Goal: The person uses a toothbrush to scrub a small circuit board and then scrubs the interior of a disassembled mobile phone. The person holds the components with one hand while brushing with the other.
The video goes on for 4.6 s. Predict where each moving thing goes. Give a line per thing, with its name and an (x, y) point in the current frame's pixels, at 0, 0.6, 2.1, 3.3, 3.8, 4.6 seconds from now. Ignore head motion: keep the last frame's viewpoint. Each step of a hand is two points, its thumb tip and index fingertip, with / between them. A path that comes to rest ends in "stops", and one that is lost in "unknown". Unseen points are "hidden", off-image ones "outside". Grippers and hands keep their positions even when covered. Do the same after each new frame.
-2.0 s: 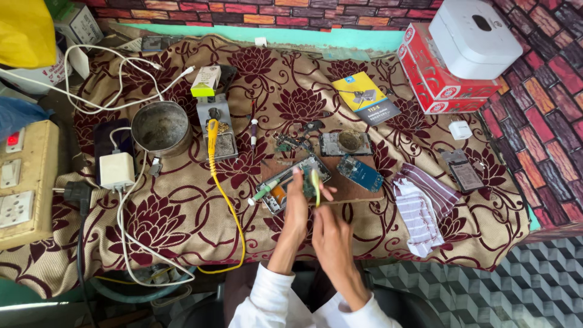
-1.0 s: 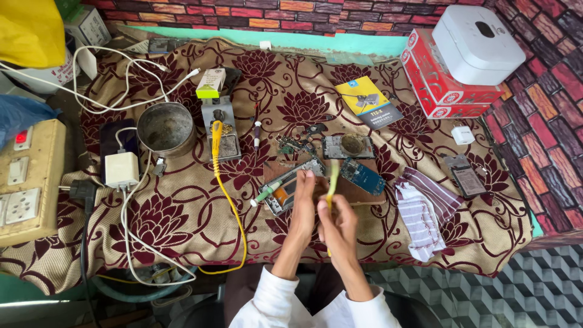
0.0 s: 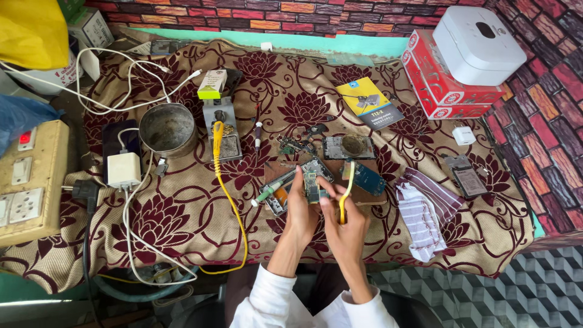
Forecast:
yellow toothbrush: (346, 192) (335, 202) (304, 212) (313, 202) (312, 205) (319, 209)
small green circuit board: (312, 185) (307, 183) (300, 183) (310, 191) (309, 190) (302, 188)
left hand: (295, 169)/(326, 189) (288, 167)/(317, 178) (286, 168)/(312, 187) (296, 173)/(323, 195) (296, 171)/(323, 190) (285, 170)/(315, 181)
right hand: (325, 199)/(333, 187) (333, 218)/(333, 201) (316, 249)/(315, 215) (321, 238)/(325, 208) (320, 237)/(322, 209) (326, 243)/(329, 216)

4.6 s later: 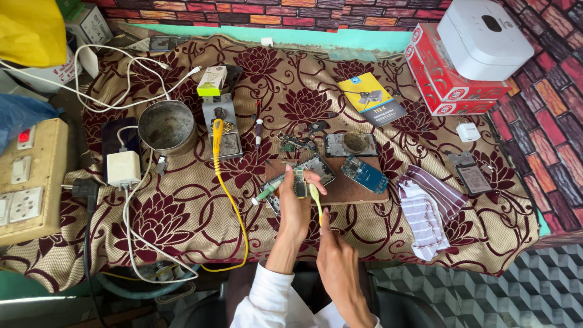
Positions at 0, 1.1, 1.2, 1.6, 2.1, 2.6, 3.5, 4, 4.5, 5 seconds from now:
yellow toothbrush: (319, 206) (304, 210) (309, 205) (303, 208) (303, 205) (303, 208) (328, 193) (363, 182) (325, 162) (320, 159)
small green circuit board: (302, 185) (298, 179) (300, 180) (297, 185) (301, 182) (301, 183) (315, 195) (307, 188) (301, 182) (302, 182)
left hand: (284, 167)/(314, 178) (282, 162)/(314, 173) (285, 165)/(317, 176) (285, 169)/(317, 177) (285, 165)/(317, 176) (285, 166)/(317, 181) (302, 176)/(334, 193) (306, 167)/(296, 172) (309, 188)/(300, 175) (301, 191)/(302, 175)
right hand: (326, 240)/(328, 213) (317, 245)/(317, 212) (320, 242)/(320, 209) (313, 247)/(314, 214) (312, 245)/(314, 212) (314, 249)/(315, 215) (338, 221)/(337, 195) (359, 196)/(366, 183) (323, 196)/(324, 159) (322, 195)/(315, 149)

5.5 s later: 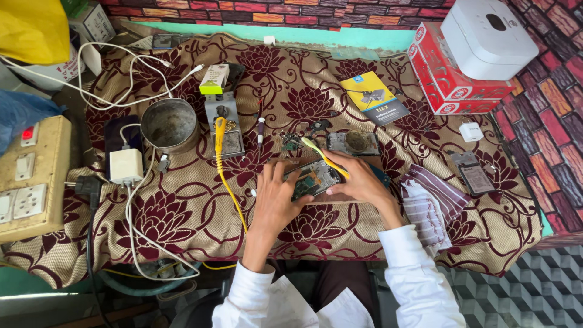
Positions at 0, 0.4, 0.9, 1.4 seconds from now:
yellow toothbrush: (327, 160) (335, 161) (343, 163) (353, 166)
left hand: (310, 201)/(300, 170) (304, 208)/(299, 159) (308, 207)/(300, 156) (312, 193)/(303, 165)
right hand: (329, 196)/(323, 149) (335, 199)/(334, 155) (336, 199)/(344, 157) (351, 182)/(354, 158)

